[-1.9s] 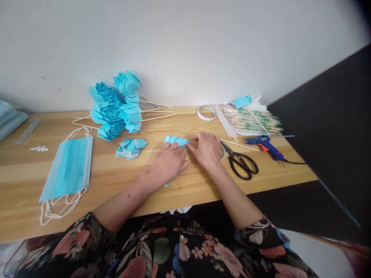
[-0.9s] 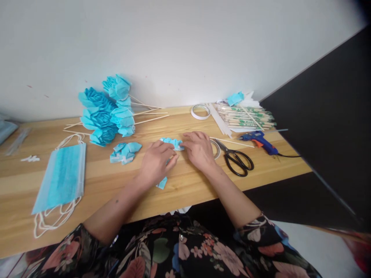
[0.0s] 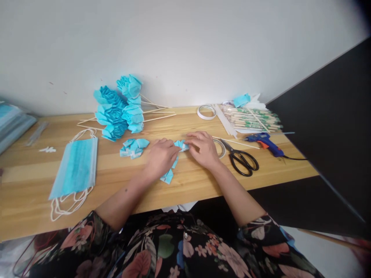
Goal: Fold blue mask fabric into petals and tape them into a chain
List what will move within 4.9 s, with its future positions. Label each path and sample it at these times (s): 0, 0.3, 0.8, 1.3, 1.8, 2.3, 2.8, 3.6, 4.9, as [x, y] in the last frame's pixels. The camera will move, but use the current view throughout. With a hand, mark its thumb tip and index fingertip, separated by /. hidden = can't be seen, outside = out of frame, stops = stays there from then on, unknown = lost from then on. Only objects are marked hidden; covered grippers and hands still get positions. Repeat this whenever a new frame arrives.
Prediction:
chain of blue fabric petals: [179, 145] [179, 146] [177, 143] [177, 149] [176, 148] [172, 148] stops
black scissors: [239, 158] [239, 158] [239, 158] [239, 158] [239, 158] [239, 158] [239, 158] [236, 159] [230, 195]
thin roll of white tape: [220, 148] [220, 148] [220, 148] [220, 148] [220, 148] [220, 148] [220, 148] [220, 148] [196, 146]
left hand: [176, 150]/[179, 152] [176, 153]/[176, 155] [172, 147]/[175, 148] [166, 145]/[172, 148] [166, 150]/[171, 154] [165, 152]/[169, 157] [162, 154]/[165, 160] [209, 160]/[211, 159] [191, 157]/[192, 159]
right hand: [191, 145]/[184, 144] [191, 144]/[185, 143] [196, 141]/[190, 140] [194, 142]/[188, 142] [196, 140]/[191, 139] [183, 150]/[170, 141] [207, 138]/[203, 125] [241, 164]/[239, 155] [228, 198]/[209, 182]

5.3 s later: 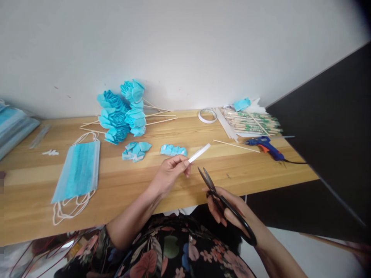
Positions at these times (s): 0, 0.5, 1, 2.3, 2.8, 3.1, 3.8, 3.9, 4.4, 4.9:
black scissors: [221, 202] [221, 200] [225, 199] [244, 197] [249, 172] [252, 164] stops
thin roll of white tape: [199, 153] [197, 154] [204, 159] [217, 151] [209, 148] stops
small piece of white tape: hidden hidden hidden [225, 167] [213, 186] [205, 178] [206, 160] [199, 156] [185, 155] [185, 156]
left hand: [190, 161]/[189, 167] [193, 165]/[194, 168] [200, 176]/[196, 176] [214, 163]/[215, 159] [217, 186]/[205, 190] [208, 181]/[202, 185] [177, 167]/[178, 173] [176, 161]/[181, 162] stops
right hand: [223, 208]/[202, 191] [224, 207]/[199, 190] [224, 201]/[202, 196] [240, 198]/[225, 187] [248, 177]/[246, 165] [226, 174]/[218, 169] [211, 158]/[211, 162] [205, 154]/[204, 158] [189, 151]/[190, 154] [187, 153]/[189, 155]

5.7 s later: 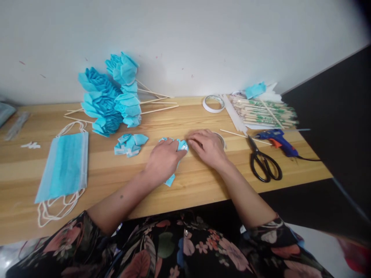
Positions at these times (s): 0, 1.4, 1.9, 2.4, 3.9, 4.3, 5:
chain of blue fabric petals: [176, 144] [161, 128] [168, 132] [166, 131] [173, 139] [173, 140] [165, 131]
left hand: [181, 154]/[181, 154] [157, 133]/[151, 113] [166, 138]/[157, 116] [169, 139]/[160, 119] [168, 140]/[161, 119] [171, 142]/[166, 120] [158, 132]/[149, 113]

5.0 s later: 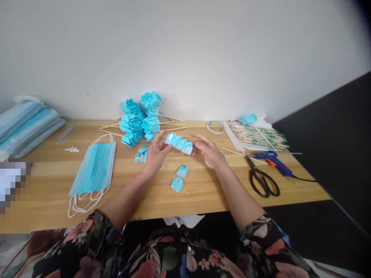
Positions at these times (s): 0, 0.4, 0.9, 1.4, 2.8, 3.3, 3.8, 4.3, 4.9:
blue mask fabric petal: [182, 171] [182, 171] [182, 171] [182, 171] [177, 150] [182, 147] stops
left hand: [173, 145]/[167, 131] [171, 145]/[166, 131] [170, 145]/[171, 134] [174, 148]/[177, 141] [176, 146]/[173, 153] [176, 143]/[174, 143] [180, 147]/[177, 151] [179, 145]/[176, 152] [182, 152]/[178, 155]
right hand: [194, 143]/[189, 135] [192, 145]/[189, 136] [193, 143]/[190, 131] [197, 137]/[193, 129] [184, 153]/[179, 140] [187, 150]/[180, 137] stops

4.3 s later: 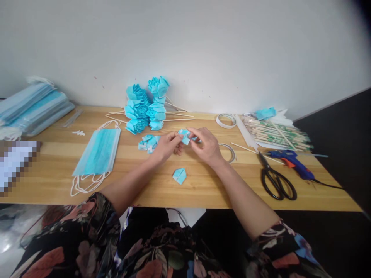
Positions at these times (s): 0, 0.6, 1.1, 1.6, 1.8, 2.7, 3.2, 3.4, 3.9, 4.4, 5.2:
black scissors: [274, 178] [274, 178] [274, 178] [274, 178] [274, 178] [230, 188] [219, 181] [219, 180] [217, 179] [216, 181] [231, 176]
blue mask fabric petal: [184, 137] [186, 138] [185, 137] [186, 135] [184, 135] [192, 142] [193, 147] [193, 150] [194, 151] [194, 151] [193, 147]
left hand: [185, 135]/[182, 142] [188, 142]/[184, 145] [186, 140]/[183, 144] [187, 138]/[181, 143] [187, 138]/[180, 142] [191, 143]/[184, 150] [194, 147]/[184, 152] [193, 150]/[185, 157] [193, 152]/[185, 159] [192, 151]/[186, 156] [194, 148]/[183, 154]
right hand: [192, 140]/[185, 128] [194, 140]/[187, 128] [196, 137]/[194, 124] [223, 155]/[219, 150] [249, 160]/[245, 153] [220, 191]/[215, 173] [208, 180]/[200, 174] [206, 179]/[199, 172] [206, 180]/[200, 175] [205, 188]/[199, 176] [233, 170]/[227, 159]

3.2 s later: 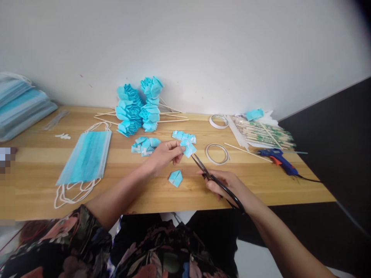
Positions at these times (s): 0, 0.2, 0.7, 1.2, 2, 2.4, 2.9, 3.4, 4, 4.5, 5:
black scissors: [216, 182] [215, 182] [213, 181] [212, 183] [226, 176] [237, 173] [237, 173] [226, 177] [251, 172] [250, 162] [250, 162]
blue mask fabric petal: [188, 149] [189, 152] [189, 153] [189, 153] [188, 149] [191, 150] [188, 158] [184, 146] [185, 147] [185, 149] [190, 144]
left hand: [189, 149]/[180, 155] [188, 152]/[180, 159] [188, 154]/[181, 161] [187, 153]/[182, 158] [189, 150]/[179, 156] [188, 154]/[183, 159] [188, 153]/[183, 154] [182, 142]/[177, 145] [183, 143]/[177, 147] [185, 144]/[181, 149] [183, 142]/[179, 148]
right hand: [204, 182]/[195, 176] [202, 181]/[195, 174] [202, 182]/[196, 176] [201, 190]/[195, 177] [227, 170]/[221, 160] [194, 148]/[190, 135] [197, 157]/[190, 142] [237, 188]/[232, 173] [259, 178]/[260, 169] [185, 146]/[181, 131] [192, 136]/[189, 125]

